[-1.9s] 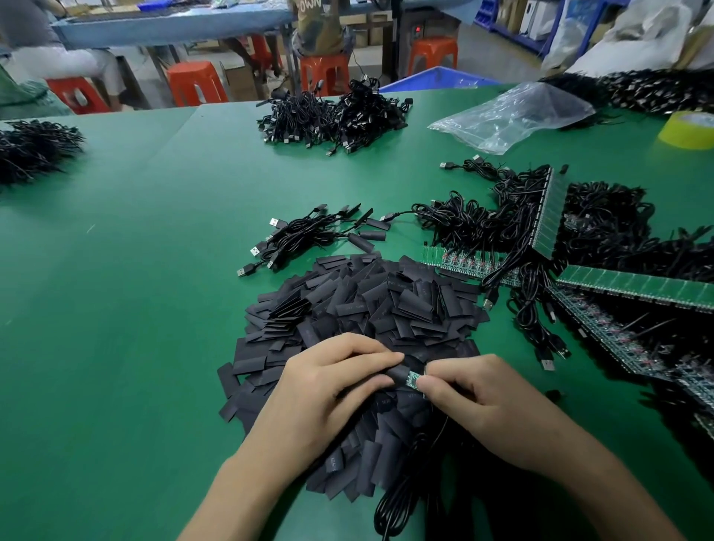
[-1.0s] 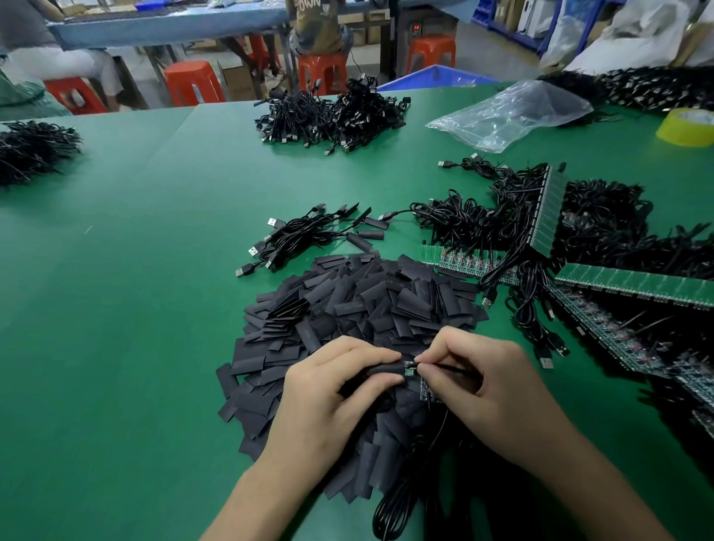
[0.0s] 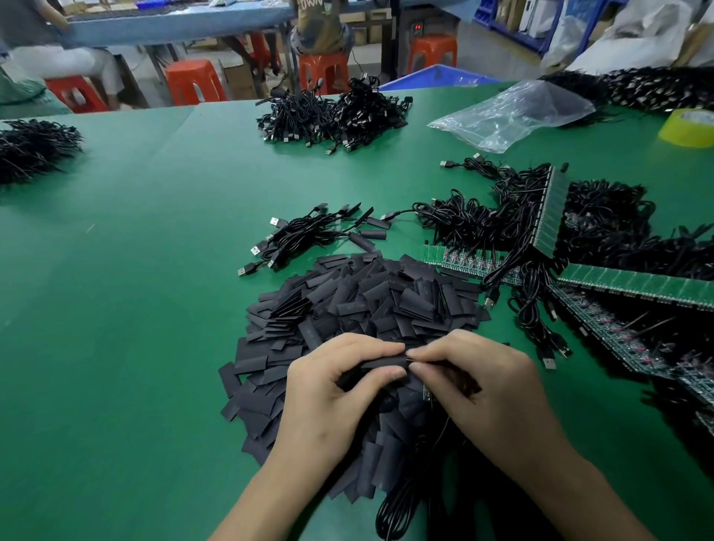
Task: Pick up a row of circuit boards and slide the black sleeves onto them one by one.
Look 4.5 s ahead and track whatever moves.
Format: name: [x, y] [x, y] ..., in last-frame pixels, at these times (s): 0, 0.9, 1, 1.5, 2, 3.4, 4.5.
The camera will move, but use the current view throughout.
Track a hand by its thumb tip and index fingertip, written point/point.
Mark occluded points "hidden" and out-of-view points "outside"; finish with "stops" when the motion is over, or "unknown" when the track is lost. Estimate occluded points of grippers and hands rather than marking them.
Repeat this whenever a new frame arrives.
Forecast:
row of green circuit boards with cables: [427, 394] [427, 394] [427, 394] [427, 394] [427, 394] [427, 394] [452, 387]
small circuit board with black USB cable: [393, 364] [397, 340] [398, 340] [397, 334] [381, 331] hidden hidden
black sleeve: [385, 364] [394, 339] [394, 339] [395, 333] [378, 327] hidden hidden
left hand: [398, 365]/[400, 345] [378, 355]/[370, 330] [378, 354]/[370, 330] [387, 356]/[369, 317] [385, 352]/[358, 304] [420, 322]/[406, 313] [426, 392]/[427, 380]
right hand: [416, 362]/[412, 357] [417, 348]/[420, 353] [418, 346]/[421, 351] [420, 345]/[418, 354] [404, 364]/[403, 361] [473, 312]/[462, 320] [430, 386]/[438, 394]

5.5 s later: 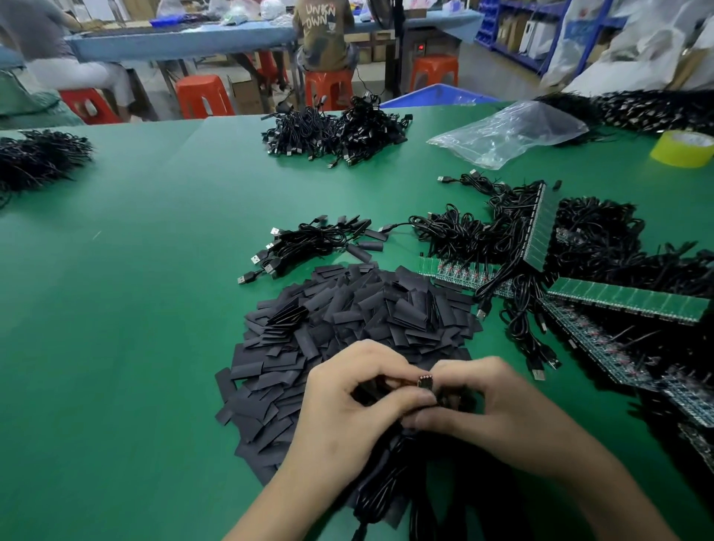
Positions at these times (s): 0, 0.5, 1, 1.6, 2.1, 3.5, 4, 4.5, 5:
row of green circuit boards with cables: [448, 397] [422, 398] stops
small circuit board with black USB cable: [425, 384] [542, 320] [487, 314] [427, 340] [425, 347] [407, 367] [404, 378] [410, 376] [407, 373]
black sleeve: hidden hidden hidden [395, 355] [399, 364] [387, 363] [391, 374] [388, 373] [385, 372]
left hand: [426, 386]/[425, 374] [435, 433]/[430, 472] [392, 357]/[391, 344] [387, 360]/[379, 353] [388, 370]/[392, 352] [383, 373]/[385, 349] [386, 376]/[391, 356] stops
right hand: [408, 421]/[414, 420] [523, 344]/[497, 339] [495, 312]/[483, 352] [426, 354]/[436, 372] [412, 368]/[428, 366] [413, 367]/[434, 398] [409, 381]/[430, 399] [413, 379]/[414, 377] [415, 372]/[418, 374]

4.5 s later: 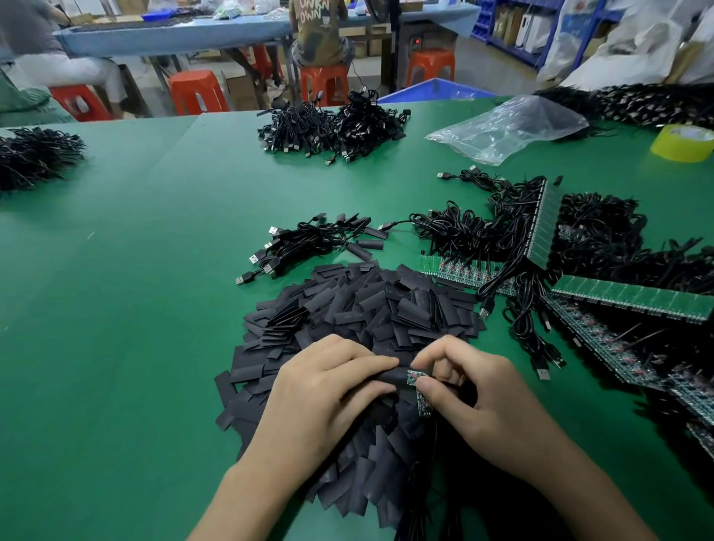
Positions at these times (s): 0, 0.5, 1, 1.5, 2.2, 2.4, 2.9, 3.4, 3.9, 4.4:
small circuit board with black USB cable: [414, 378] [412, 374] [411, 372] [407, 373] [405, 366] [403, 366] [401, 368] [401, 367] [399, 347] [403, 341]
black sleeve: [392, 376] [389, 374] [388, 373] [384, 374] [385, 369] [386, 369] [389, 369] [392, 366] [397, 347] [401, 340]
left hand: [390, 376]/[390, 355] [395, 378]/[393, 356] [396, 380]/[394, 357] [396, 379]/[397, 357] [397, 372]/[395, 351] [397, 372]/[398, 352] [395, 373]/[398, 354] [394, 369]/[394, 352] [378, 357]/[375, 340] [381, 357]/[375, 330]
right hand: [418, 382]/[418, 380] [420, 374]/[422, 376] [423, 372]/[420, 373] [421, 373]/[416, 371] [418, 371]/[418, 363] [414, 373]/[416, 367] [414, 376]/[411, 368] [413, 373]/[414, 370] [423, 359]/[426, 361] [421, 358]/[425, 361]

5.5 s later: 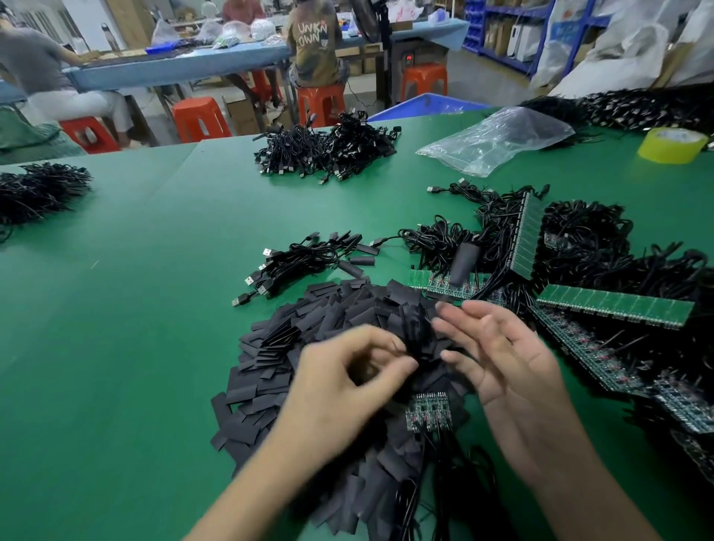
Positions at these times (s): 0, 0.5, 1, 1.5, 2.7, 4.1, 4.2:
row of green circuit boards with cables: [428, 412] [428, 412] [423, 417] [433, 401] [432, 390] hidden hidden
small circuit board with black USB cable: [463, 265] [330, 229] [341, 231] stops
black sleeve: [463, 263] [330, 227] [342, 229] stops
small circuit board with black USB cable: [412, 415] [412, 415] [411, 409] [406, 400] [411, 406] [411, 364] [418, 356]
left hand: [408, 368]/[402, 363] [320, 265]/[308, 249] [432, 411]/[419, 391] [413, 407]/[412, 398] [410, 400]/[406, 402] [387, 388]/[385, 364] [376, 380]/[375, 360]
right hand: [484, 321]/[463, 311] [455, 330]/[444, 328] [417, 402]/[416, 393] [409, 398]/[413, 403] [404, 433]/[392, 448] [400, 375]/[395, 407] [412, 362]/[397, 396]

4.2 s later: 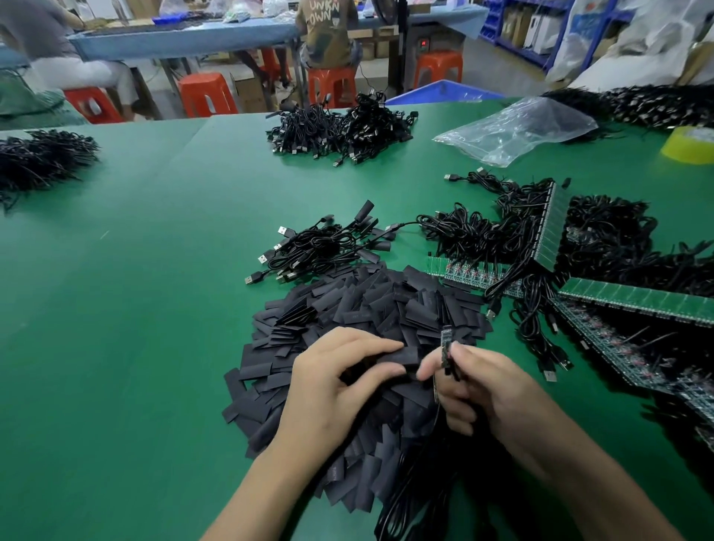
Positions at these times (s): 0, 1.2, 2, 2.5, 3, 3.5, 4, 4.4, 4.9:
small circuit board with black USB cable: [446, 340] [424, 367] [423, 377] [424, 370] [424, 366] [417, 369] [415, 361] [410, 357] [409, 361]
black sleeve: [399, 357] [403, 363] [413, 378] [402, 369] [402, 369] [397, 371] [396, 364] stops
left hand: [398, 362]/[396, 343] [397, 367]/[396, 348] [409, 380]/[411, 360] [400, 374]/[400, 353] [405, 373]/[404, 354] [409, 374]/[409, 354] [405, 367]/[407, 348] [396, 366]/[391, 346] [397, 368]/[394, 349]
right hand: [437, 346]/[419, 379] [431, 370]/[432, 395] [426, 380]/[424, 380] [433, 376]/[434, 375] [427, 375]/[434, 371] [423, 378]/[422, 377] [423, 370]/[428, 356] [422, 368]/[422, 355] [418, 372]/[415, 364]

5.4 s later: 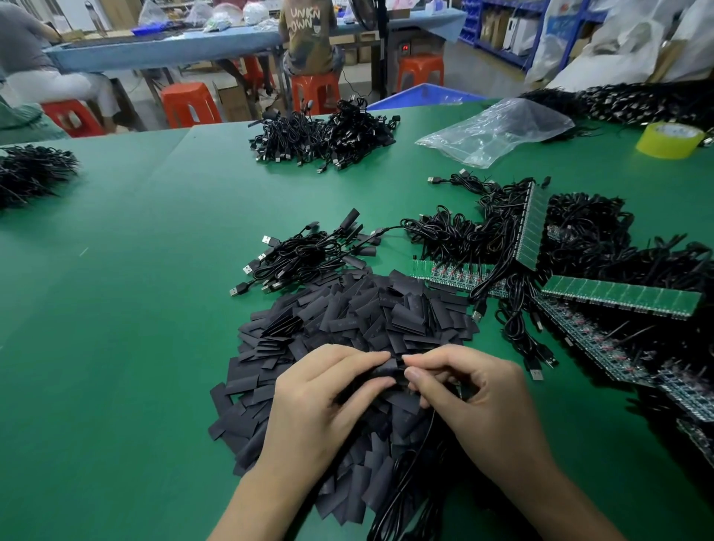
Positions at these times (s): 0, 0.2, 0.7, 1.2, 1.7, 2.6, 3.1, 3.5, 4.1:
small circuit board with black USB cable: [394, 367] [393, 367] [394, 370] [399, 377] [393, 364] [389, 351] [395, 351] [400, 355] [486, 282]
black sleeve: [385, 367] [385, 369] [389, 371] [396, 378] [389, 364] [387, 350] [392, 350] [399, 354] [486, 280]
left hand: [386, 375]/[382, 352] [380, 373]/[378, 355] [384, 374]/[382, 353] [387, 382]/[385, 360] [382, 372]/[373, 341] [365, 358]/[361, 338] [375, 361]/[371, 332] [385, 361]/[384, 337] [461, 406]/[467, 364]
right hand: [409, 374]/[403, 367] [407, 377]/[401, 369] [408, 372]/[405, 377] [407, 376]/[407, 381] [416, 365]/[416, 364] [412, 363]/[412, 364] [417, 366]/[413, 363] [412, 367]/[409, 358] [493, 313]/[466, 315]

